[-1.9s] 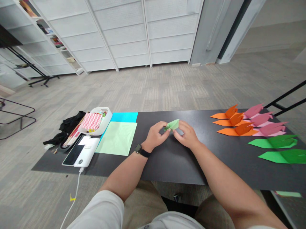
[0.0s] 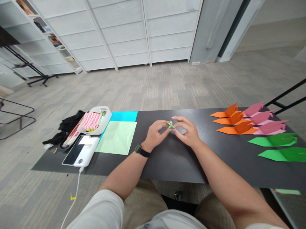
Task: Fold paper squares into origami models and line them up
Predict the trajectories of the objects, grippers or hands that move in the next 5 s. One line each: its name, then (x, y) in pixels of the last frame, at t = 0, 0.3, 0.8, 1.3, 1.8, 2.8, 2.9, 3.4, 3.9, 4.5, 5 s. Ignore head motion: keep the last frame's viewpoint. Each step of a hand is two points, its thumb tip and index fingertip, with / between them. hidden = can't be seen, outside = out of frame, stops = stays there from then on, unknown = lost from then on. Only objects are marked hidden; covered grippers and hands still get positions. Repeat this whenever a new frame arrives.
light green origami crane: (171, 126) (172, 124) (172, 122) (171, 129) (171, 135) (172, 140) (172, 140) (172, 140) (172, 139) (174, 138) (175, 138)
left hand: (171, 130)/(170, 128) (170, 128)/(169, 128) (170, 129)/(167, 126) (169, 126)/(168, 124) (168, 132)/(168, 130) (170, 135)/(173, 131) (170, 135)/(173, 131) (170, 135)/(173, 129) (170, 135)/(171, 127) (172, 148)/(174, 137) (173, 139)/(174, 138)
right hand: (174, 129)/(173, 128) (174, 128)/(174, 128) (173, 128)/(174, 127) (172, 126)/(173, 119) (174, 131)/(171, 122) (174, 132)/(171, 127) (174, 132)/(171, 127) (174, 132)/(172, 125) (173, 132)/(172, 124) (175, 129)/(171, 125) (181, 132)/(171, 130)

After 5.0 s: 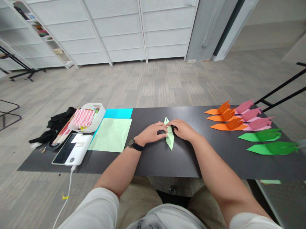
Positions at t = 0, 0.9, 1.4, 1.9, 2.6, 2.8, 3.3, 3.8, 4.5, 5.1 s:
light green origami crane: (170, 135) (168, 133) (168, 133) (168, 134) (167, 134) (168, 135) (168, 134) (167, 127) (167, 122) (167, 130)
left hand: (167, 135)/(169, 135) (165, 130)/(163, 131) (165, 130)/(164, 128) (164, 130)/(166, 125) (165, 131)/(164, 127) (165, 130)/(164, 126) (165, 132)/(166, 131) (164, 124)/(166, 125) (163, 124)/(161, 117) (163, 122)/(162, 122)
right hand: (176, 129)/(167, 127) (169, 129)/(171, 131) (169, 129)/(170, 128) (169, 129)/(168, 125) (169, 130)/(169, 125) (170, 130)/(169, 125) (170, 131)/(169, 126) (169, 128)/(165, 124) (170, 124)/(168, 120) (170, 122)/(170, 121)

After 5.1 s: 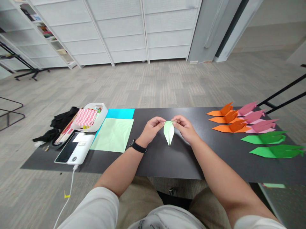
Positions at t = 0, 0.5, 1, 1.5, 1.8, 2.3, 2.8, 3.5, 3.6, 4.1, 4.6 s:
light green origami crane: (169, 130) (169, 130) (169, 126) (169, 125) (168, 123) (168, 121) (168, 115) (168, 118) (168, 118) (166, 123) (170, 128)
right hand: (172, 123)/(172, 122) (172, 124)/(170, 121) (171, 125)/(169, 125) (171, 125)/(169, 126) (172, 125)/(170, 124) (173, 123)/(170, 123) (172, 122)/(172, 121) (172, 122)/(173, 122) (172, 122)/(172, 122) (175, 122)/(173, 116) (172, 124)/(172, 124)

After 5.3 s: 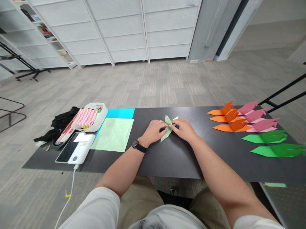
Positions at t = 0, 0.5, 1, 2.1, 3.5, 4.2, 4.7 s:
left hand: (168, 130)/(169, 128) (166, 125)/(163, 122) (166, 127)/(164, 123) (166, 127)/(164, 122) (164, 125)/(164, 120) (165, 125)/(165, 121) (163, 124)/(163, 120)
right hand: (170, 126)/(169, 126) (170, 123)/(169, 125) (179, 118)/(176, 116) (178, 120)/(176, 118) (176, 119)/(179, 116) (175, 120)/(177, 115) (174, 121)/(175, 118)

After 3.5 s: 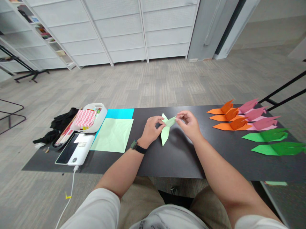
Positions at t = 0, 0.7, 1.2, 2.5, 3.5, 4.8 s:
left hand: (164, 125)/(163, 120) (164, 125)/(164, 121) (163, 124)/(163, 119) (161, 122)/(161, 118) (164, 125)/(164, 120) (164, 129)/(163, 129)
right hand: (176, 119)/(178, 115) (175, 120)/(177, 114) (174, 121)/(174, 118) (174, 120)/(174, 118) (175, 120)/(175, 121) (171, 129)/(171, 129)

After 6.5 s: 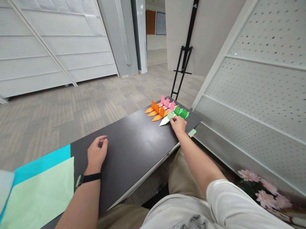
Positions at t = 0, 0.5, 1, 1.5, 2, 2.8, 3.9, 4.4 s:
light green paper square: (41, 194) (41, 194) (41, 194) (41, 194) (41, 194) (41, 194) (41, 194) (34, 200)
left hand: (106, 141)/(106, 137) (107, 141)/(106, 138) (107, 141)/(107, 137) (106, 140)/(106, 137) (107, 140)/(110, 138) (68, 192)/(59, 199) (73, 201)/(59, 200) (62, 210)/(62, 215)
right hand: (172, 119)/(172, 121) (171, 120)/(170, 120) (169, 121)/(169, 121) (172, 119)/(172, 116) (123, 132)/(120, 130) (123, 135)/(121, 133) stops

